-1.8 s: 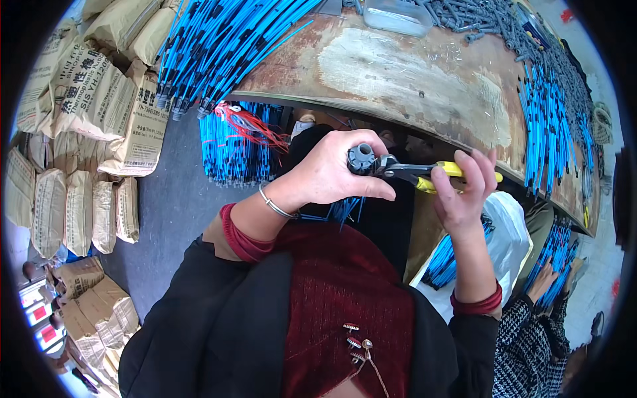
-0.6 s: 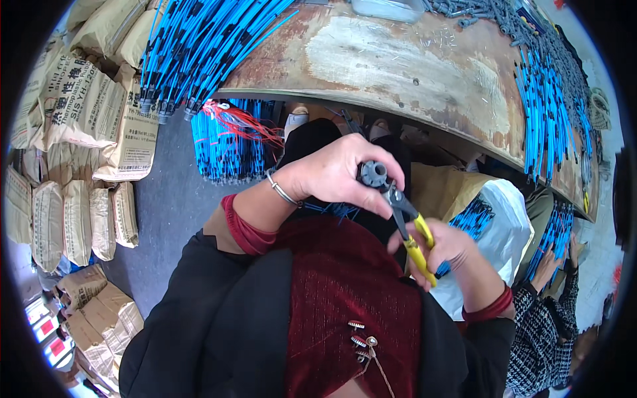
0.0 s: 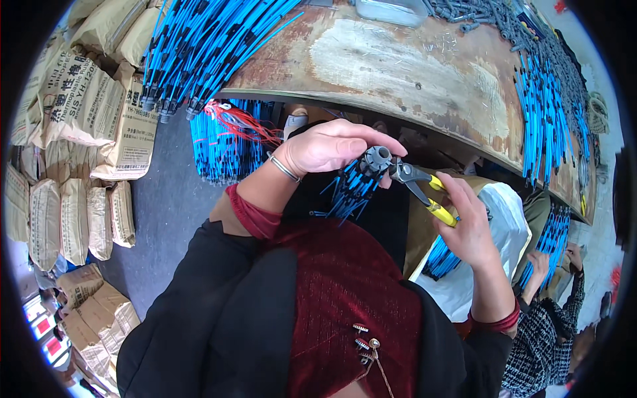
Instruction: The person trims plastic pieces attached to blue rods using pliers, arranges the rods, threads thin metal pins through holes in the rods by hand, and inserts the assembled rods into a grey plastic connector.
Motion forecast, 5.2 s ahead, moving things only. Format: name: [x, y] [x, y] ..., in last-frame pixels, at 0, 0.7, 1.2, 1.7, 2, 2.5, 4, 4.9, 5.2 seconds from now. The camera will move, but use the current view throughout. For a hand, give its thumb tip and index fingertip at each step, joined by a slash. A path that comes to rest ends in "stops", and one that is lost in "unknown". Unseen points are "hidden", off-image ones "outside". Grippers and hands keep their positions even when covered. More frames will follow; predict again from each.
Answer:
yellow-handled pliers: [428, 189] [435, 196] [418, 193] [420, 195] [418, 196] [412, 208] [419, 180] [401, 212] [402, 232]
left hand: [367, 147]/[403, 152] [388, 214]/[402, 165] [382, 197]/[391, 167] [398, 196]/[403, 168] [395, 196]/[399, 171] [385, 207]/[392, 178] [370, 184]/[374, 149] [379, 216]/[385, 185] [374, 225]/[384, 197]
right hand: [441, 217]/[441, 173] [454, 235]/[455, 187] [427, 244]/[433, 188] [433, 235]/[431, 181] [434, 227]/[430, 182] [422, 264]/[400, 225] [429, 187]/[430, 166] [400, 257]/[395, 204] [426, 286]/[390, 253]

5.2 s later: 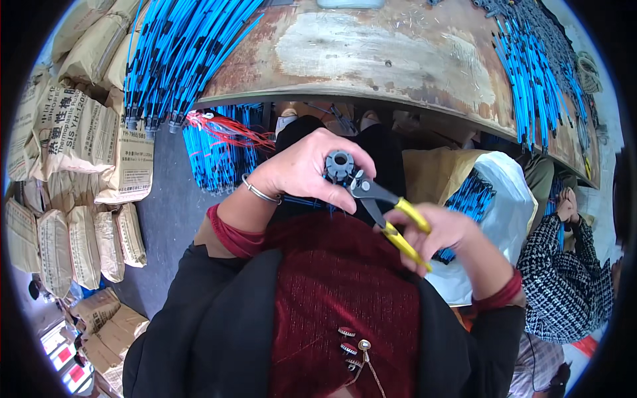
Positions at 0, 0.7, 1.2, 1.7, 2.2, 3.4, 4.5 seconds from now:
yellow-handled pliers: [392, 214] [390, 199] [392, 189] [388, 195] [439, 64] [426, 65] [426, 65]
bundle of blue rods with black joints: [335, 181] [336, 175] [334, 177] [330, 175] [330, 153] [347, 163] [422, 159]
left hand: [356, 208]/[364, 178] [364, 185]/[363, 160] [357, 182]/[357, 160] [348, 188]/[350, 164] [305, 144]/[333, 80] [343, 152]/[344, 122] [259, 74]/[293, 69]
right hand: [423, 268]/[383, 238] [405, 256]/[374, 212] [407, 210]/[395, 180] [413, 230]/[404, 209] [439, 96]/[457, 76] [454, 229]/[447, 216] [425, 190]/[477, 118]

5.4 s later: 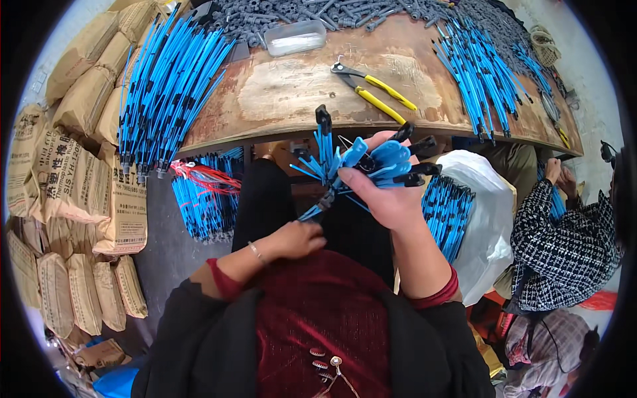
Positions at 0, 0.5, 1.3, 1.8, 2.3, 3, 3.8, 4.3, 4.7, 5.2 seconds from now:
bundle of blue rods with black joints: [350, 171] [306, 208] [307, 216] [334, 212] [326, 205] [328, 198] [313, 170] [301, 181] [313, 197] [310, 213]
left hand: [323, 238]/[320, 238] [294, 198]/[297, 196] [306, 219]/[307, 214] [319, 209]/[316, 210] [311, 196]/[311, 203] [317, 192]/[319, 200] [309, 192]/[310, 177] [290, 187]/[291, 173] [300, 203]/[301, 188] [308, 221]/[309, 194]
right hand: [342, 174]/[355, 161] [301, 218]/[302, 192] [309, 224]/[307, 200] [331, 212]/[336, 187] [330, 195]/[343, 172] [329, 187]/[339, 170] [314, 174]/[332, 155] [307, 189]/[321, 146] [323, 219]/[318, 172] [316, 207]/[320, 213]

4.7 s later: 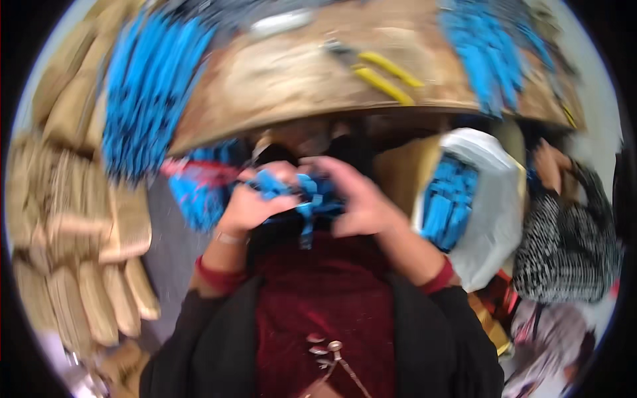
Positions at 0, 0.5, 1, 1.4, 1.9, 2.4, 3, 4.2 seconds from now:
bundle of blue rods with black joints: [304, 196] [302, 214] [285, 206] [272, 213] [296, 203] [298, 200] [299, 195] [308, 182]
left hand: [292, 203]/[291, 186] [301, 222]/[299, 193] [273, 213]/[275, 198] [246, 213]/[260, 196] [284, 210]/[293, 189] [283, 196]/[288, 176] [291, 200]/[292, 184] outside
right hand: [317, 221]/[307, 169] [308, 208]/[313, 212] [328, 170]/[317, 149] [306, 223]/[286, 185] [298, 208]/[294, 196] [304, 200]/[300, 193] [302, 209]/[310, 171] [306, 198]/[313, 186]

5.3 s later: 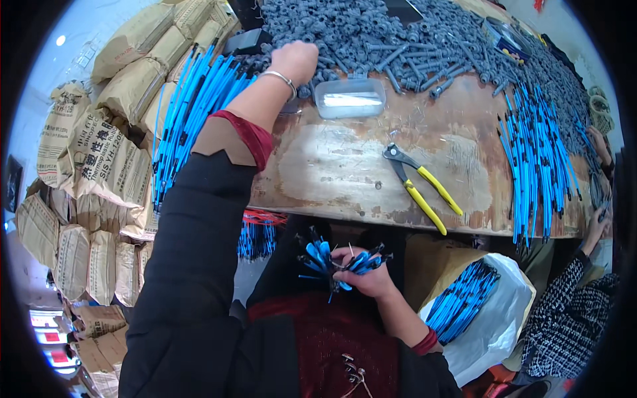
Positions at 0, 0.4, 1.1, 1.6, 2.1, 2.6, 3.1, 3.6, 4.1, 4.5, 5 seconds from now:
bundle of blue rods with black joints: [338, 265] [334, 256] [312, 285] [313, 287] [315, 283] [322, 272] [328, 293] [334, 300] [338, 300] [336, 296] [329, 289]
grey slotted plastic connector: hidden [333, 189] [313, 276] [313, 281] [312, 278] [326, 265] [327, 280] [332, 287] [340, 286] [338, 284] [329, 277]
left hand: [305, 62]/[307, 54] [323, 194]/[338, 171] [302, 279]/[321, 259] [307, 279]/[320, 271] [294, 275]/[316, 269] [318, 286]/[321, 265] [325, 291]/[327, 276] [327, 297]/[335, 282] [332, 296]/[341, 281] [330, 288]/[338, 271] [324, 285]/[332, 268]
right hand: [335, 277]/[340, 266] [336, 272]/[345, 264] [314, 292]/[318, 279] [317, 294]/[321, 273] [319, 290]/[327, 272] [321, 278]/[333, 266] [351, 289]/[342, 271] [343, 303]/[343, 293] [341, 296]/[351, 284] [340, 297]/[354, 283] [333, 293]/[347, 275]

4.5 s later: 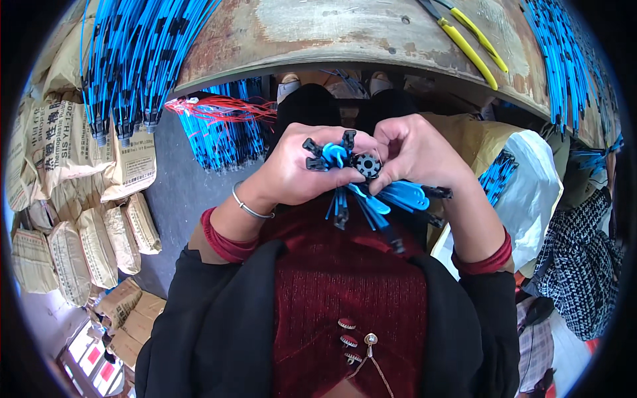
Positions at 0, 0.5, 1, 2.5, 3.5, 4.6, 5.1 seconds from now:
bundle of blue rods with black joints: [366, 184] [355, 175] [360, 178] [345, 150] [352, 151] [372, 171] [363, 168]
grey slotted plastic connector: [366, 165] [352, 157] [360, 164] [343, 147] [347, 144] [363, 165] [354, 163]
left hand: [357, 173]/[365, 146] [349, 169]/[357, 142] [348, 188]/[366, 145] [348, 165]/[328, 149] [362, 164]/[354, 132] [370, 175]/[369, 151] [365, 175]/[367, 156]
right hand: [370, 185]/[386, 162] [359, 181]/[374, 152] [369, 186]/[356, 149] [352, 169]/[351, 143] [363, 165]/[365, 148] [386, 170]/[386, 165] [452, 96]/[460, 101]

